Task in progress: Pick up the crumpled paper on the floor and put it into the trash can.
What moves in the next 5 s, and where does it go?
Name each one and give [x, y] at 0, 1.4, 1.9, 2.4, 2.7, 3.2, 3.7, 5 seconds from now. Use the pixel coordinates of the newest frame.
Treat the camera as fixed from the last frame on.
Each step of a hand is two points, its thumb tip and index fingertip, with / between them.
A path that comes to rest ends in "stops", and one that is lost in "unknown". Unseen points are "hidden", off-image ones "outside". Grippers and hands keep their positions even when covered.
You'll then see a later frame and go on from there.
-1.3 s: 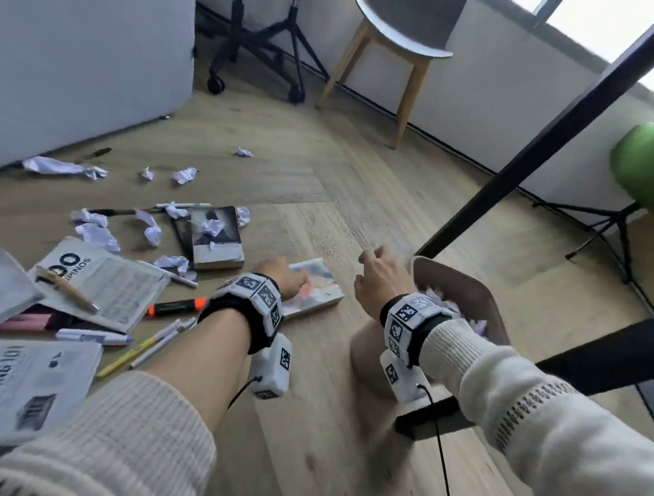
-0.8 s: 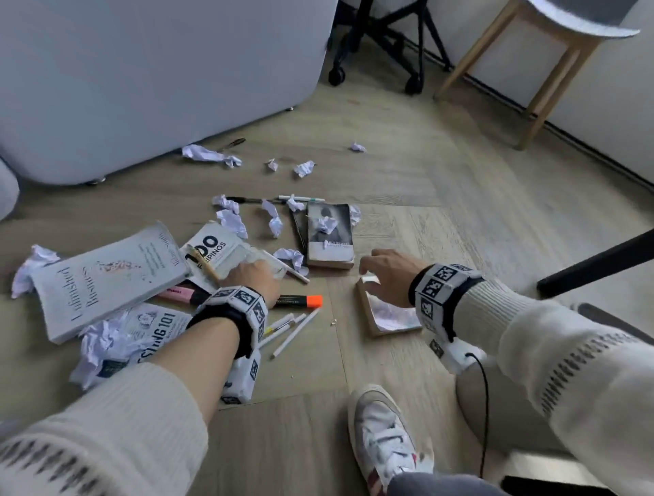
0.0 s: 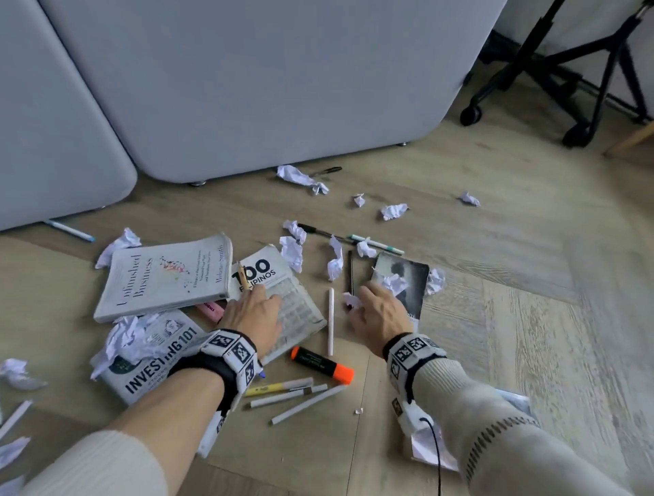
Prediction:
long crumpled paper: [299, 178] [299, 178] [299, 178] [299, 178] [299, 178] [299, 178] [299, 178] [313, 197]
crumpled paper wad: [393, 211] [393, 211] [393, 211] [393, 211] [393, 211] [393, 211] [392, 213] [394, 232]
small crumpled paper: [294, 230] [294, 230] [294, 230] [294, 230] [297, 233] [302, 238] [303, 246] hidden
black capped ballpoint pen: [326, 172] [326, 172] [326, 172] [326, 172] [326, 172] [326, 172] [326, 172] [346, 193]
left hand: [279, 316]/[273, 309] [371, 247]/[384, 239] [396, 254]/[395, 256] [391, 279]/[394, 279] [306, 218]/[306, 223] [315, 259]/[300, 212] [314, 248]/[298, 234] [324, 198]/[331, 193]
right hand: [356, 305]/[361, 311] [441, 293]/[432, 260] [486, 294]/[484, 295] [458, 312]/[462, 314] [471, 285]/[478, 282] [396, 221]/[398, 221] [386, 219]/[385, 213] [394, 227]/[393, 191]

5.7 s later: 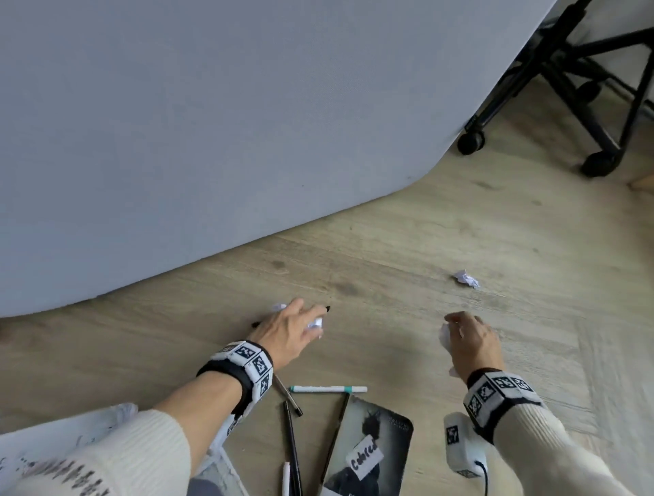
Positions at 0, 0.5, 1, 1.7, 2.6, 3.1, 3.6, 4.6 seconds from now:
long crumpled paper: [301, 316] [289, 318] [289, 320] [265, 323] outside outside hidden hidden
crumpled paper wad: [447, 337] [479, 375] hidden hidden hidden hidden hidden hidden
small crumpled paper twist: [467, 279] [467, 279] [458, 281] [453, 368] [284, 475] hidden hidden hidden
black capped ballpoint pen: [323, 309] [313, 291] stops
left hand: [316, 327]/[318, 318] [310, 346]/[303, 339] [308, 347]/[302, 338] [269, 332]/[252, 334] outside outside outside outside
right hand: [452, 326]/[447, 322] [476, 366]/[493, 345] [451, 292]/[459, 270] [456, 357]/[445, 365] [277, 480]/[275, 494] outside outside outside

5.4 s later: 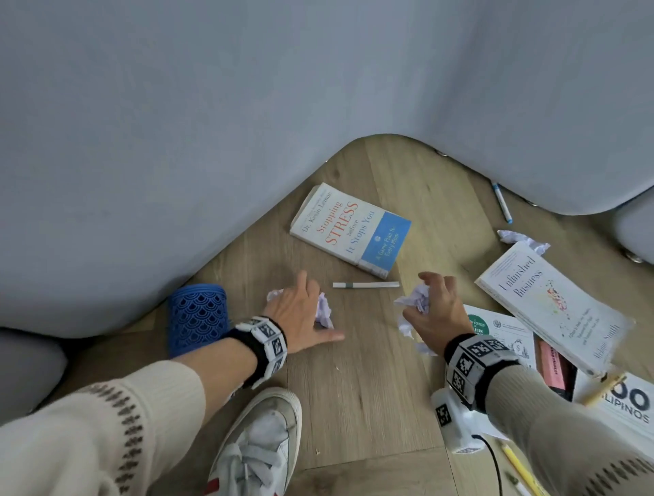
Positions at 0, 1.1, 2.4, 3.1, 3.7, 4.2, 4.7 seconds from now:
large crumpled paper: [414, 310] hidden [617, 352] [588, 414] outside hidden hidden
crumpled paper piece: [319, 309] [414, 290] [427, 273] [475, 267] [523, 261] hidden hidden
left hand: [342, 330]/[310, 305] [414, 289]/[433, 276] [429, 279]/[423, 274] [433, 328]/[445, 306] [530, 251]/[522, 249] unknown
right hand: [406, 309]/[419, 280] [525, 253]/[545, 231] [622, 338]/[633, 358] [578, 405]/[605, 430] outside unknown

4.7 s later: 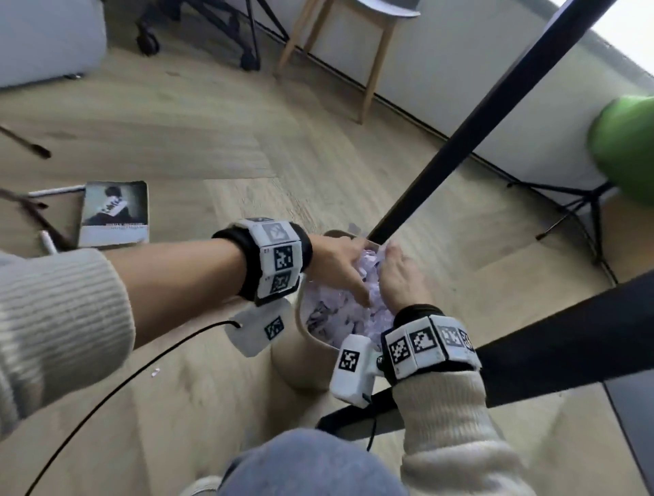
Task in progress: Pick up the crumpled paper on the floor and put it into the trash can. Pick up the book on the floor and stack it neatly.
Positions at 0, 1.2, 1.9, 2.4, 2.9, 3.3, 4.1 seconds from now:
colorful book with orange circle (The Teahouse Fire): [199, 276] [199, 276] [199, 276] [199, 276] [199, 276] [199, 276] [126, 270]
left hand: [372, 308]/[376, 264] [139, 295]/[148, 296] [167, 327]/[185, 286] [169, 329]/[188, 289] [167, 326]/[187, 293] [142, 334]/[162, 318] [37, 259]/[17, 243]
right hand: [392, 244]/[385, 254] [180, 377]/[176, 384] [277, 290]/[283, 287] [244, 289]/[244, 291] [359, 251]/[357, 254] [163, 223]/[174, 225] [128, 247]/[141, 228]

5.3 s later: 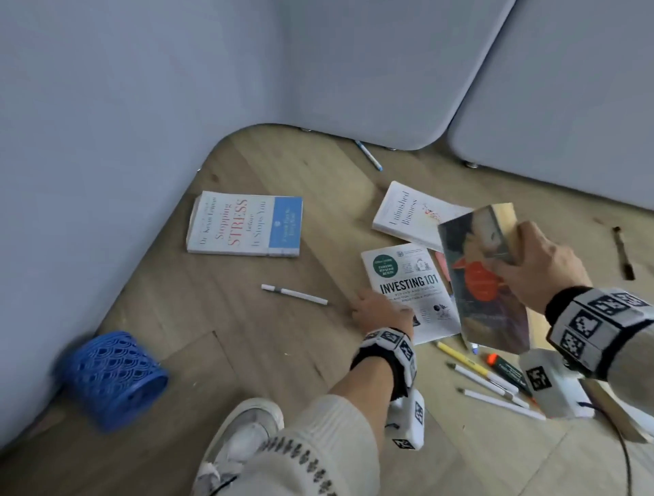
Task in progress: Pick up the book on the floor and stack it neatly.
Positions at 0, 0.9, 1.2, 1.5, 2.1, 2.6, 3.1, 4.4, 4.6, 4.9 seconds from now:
colorful book with orange circle (The Teahouse Fire): [485, 278] [432, 293] [423, 317] [435, 325] [448, 249] [383, 212] [365, 244] [377, 223] [390, 205] [363, 230]
white and blue book (Stopping Stress): [245, 224] [245, 224] [257, 226] [279, 215] [375, 248] [380, 161] [338, 183] [364, 135] [399, 159] [361, 199]
white book (Unfinished Business): [417, 216] [417, 216] [417, 216] [417, 216] [417, 216] [417, 216] [417, 216] [392, 115] [393, 139] [362, 184]
left hand: [410, 314]/[381, 306] [296, 212]/[272, 211] [242, 239]/[196, 239] [259, 219]/[246, 215] [389, 165]/[398, 181] [374, 215]/[357, 174] [371, 230]/[350, 225] [383, 200]/[361, 182] [388, 220]/[361, 171] [360, 246]/[338, 219]
right hand: [488, 259]/[516, 247] [434, 257]/[450, 263] [417, 287]/[440, 279] [436, 294]/[445, 290] [479, 218]/[471, 219] [385, 212]/[405, 197] [426, 214]/[434, 208] [472, 190]/[460, 166] [400, 229]/[397, 196] [370, 258]/[364, 231]

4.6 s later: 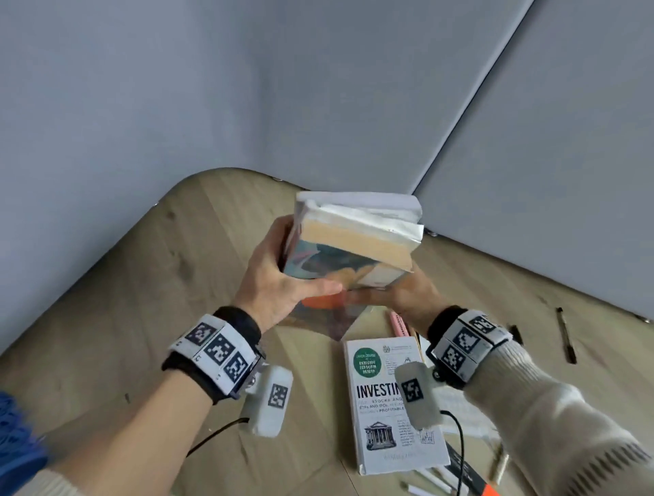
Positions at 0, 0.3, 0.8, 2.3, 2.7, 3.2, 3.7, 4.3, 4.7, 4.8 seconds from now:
colorful book with orange circle (The Teahouse Fire): [339, 274] [314, 294] [323, 291] [377, 295] [358, 365] [347, 382] [345, 382] [339, 314] [335, 265] [329, 266]
white and blue book (Stopping Stress): [363, 220] [322, 249] [331, 216] [297, 239] hidden hidden hidden hidden [353, 224] [340, 231]
white book (Unfinished Business): [358, 201] [323, 236] hidden [296, 325] hidden hidden hidden hidden [338, 243] [328, 247]
white book (100 Filipinos): [472, 414] [472, 414] [472, 414] [472, 414] [472, 414] [459, 370] [464, 304] [343, 382] [330, 299] [320, 300]
left hand: [336, 290]/[313, 236] [309, 310]/[291, 277] [297, 247]/[302, 250] [287, 270]/[309, 287] [360, 357]/[355, 348] [346, 362]/[340, 360] [323, 331]/[313, 345] [346, 381]/[334, 352] [313, 323]/[302, 271] [309, 328]/[295, 283]
right hand: [349, 299]/[350, 263] [319, 323]/[316, 292] [335, 275]/[338, 274] [409, 274]/[388, 282] [425, 341]/[448, 332] [454, 364]/[473, 379] [478, 289]/[495, 284] [353, 370]/[380, 320] [331, 325]/[350, 275] [325, 321]/[346, 272]

